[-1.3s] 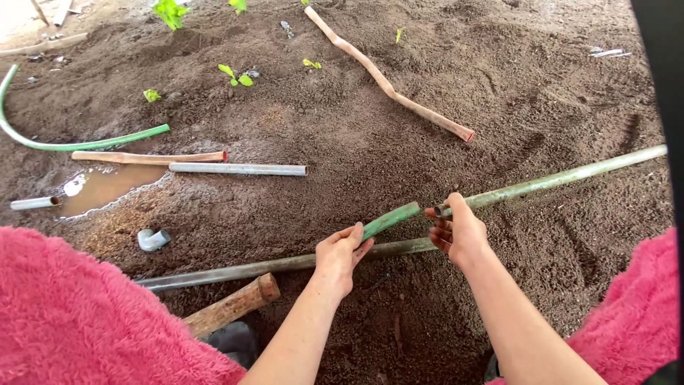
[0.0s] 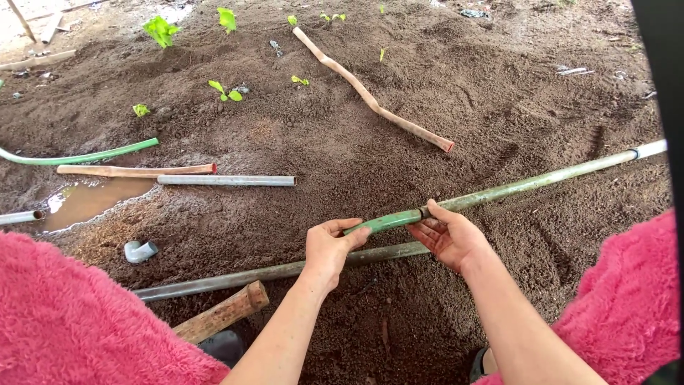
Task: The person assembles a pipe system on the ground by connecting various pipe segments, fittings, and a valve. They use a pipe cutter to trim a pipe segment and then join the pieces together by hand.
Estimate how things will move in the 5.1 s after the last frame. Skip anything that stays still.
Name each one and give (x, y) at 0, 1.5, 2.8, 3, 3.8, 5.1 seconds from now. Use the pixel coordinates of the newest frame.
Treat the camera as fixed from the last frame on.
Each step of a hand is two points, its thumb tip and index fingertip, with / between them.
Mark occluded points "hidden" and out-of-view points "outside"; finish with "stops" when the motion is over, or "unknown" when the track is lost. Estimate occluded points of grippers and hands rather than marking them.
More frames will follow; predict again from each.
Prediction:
short green hose piece: (383, 222) (391, 221) (390, 221) (394, 222) (349, 226) (299, 233)
long green-stained white pipe: (545, 179) (548, 177) (551, 176) (552, 175) (547, 182) (585, 169)
long gray pipe with blue valve: (251, 276) (251, 276) (251, 276) (251, 276) (251, 276) (278, 276)
left hand: (370, 233)/(358, 222) (382, 234)/(382, 215) (385, 232)/(386, 220) (378, 230)/(382, 233) (335, 217)/(355, 236) (375, 271)/(366, 248)
right hand: (435, 198)/(431, 212) (432, 199)/(428, 211) (436, 194)/(430, 210) (437, 192)/(429, 208) (439, 203)/(430, 217) (434, 222)/(429, 231)

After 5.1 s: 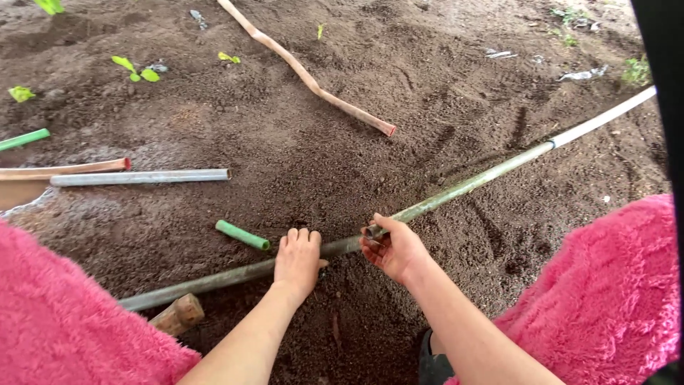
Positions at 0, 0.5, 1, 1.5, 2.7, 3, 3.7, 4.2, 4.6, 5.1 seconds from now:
long green-stained white pipe: (515, 163) (509, 155) (509, 161) (509, 156) (505, 161) (501, 163) (483, 139) (488, 144) (473, 153) (462, 172)
long gray pipe with blue valve: (214, 281) (162, 280) (152, 281) (152, 277) (161, 282) (179, 274) (222, 223) (224, 223) (197, 231) (137, 261)
left hand: (322, 267)/(312, 244) (320, 237)/(313, 220) (311, 233)/(306, 222) (311, 231)/(304, 217) (312, 235)/(318, 223) (314, 238)/(321, 226) (311, 208)/(313, 197) (318, 210)/(320, 197) (312, 219)/(311, 200) (324, 252)/(319, 223)
right hand: (379, 215)/(375, 225) (401, 172)/(402, 187) (429, 181)/(421, 191) (428, 171)/(418, 185) (413, 181)/(411, 196) (399, 194)/(403, 208) (363, 203)/(364, 202) (363, 207)/(358, 203) (362, 208)/(362, 206) (341, 218)/(337, 218)

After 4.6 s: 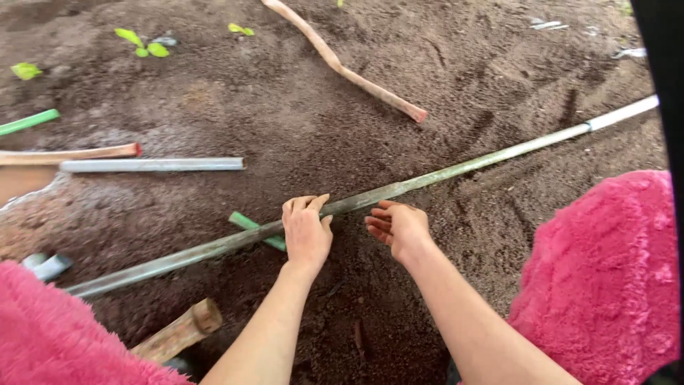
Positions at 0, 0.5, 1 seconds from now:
long green-stained white pipe: (524, 148) (512, 174) (512, 174)
long gray pipe with blue valve: (203, 251) (130, 310) (130, 310)
left hand: (331, 221)/(328, 199) (346, 263)/(341, 230) (312, 253)/(303, 218)
right hand: (388, 210)/(386, 205) (364, 221)/(358, 219) (368, 190)/(362, 195)

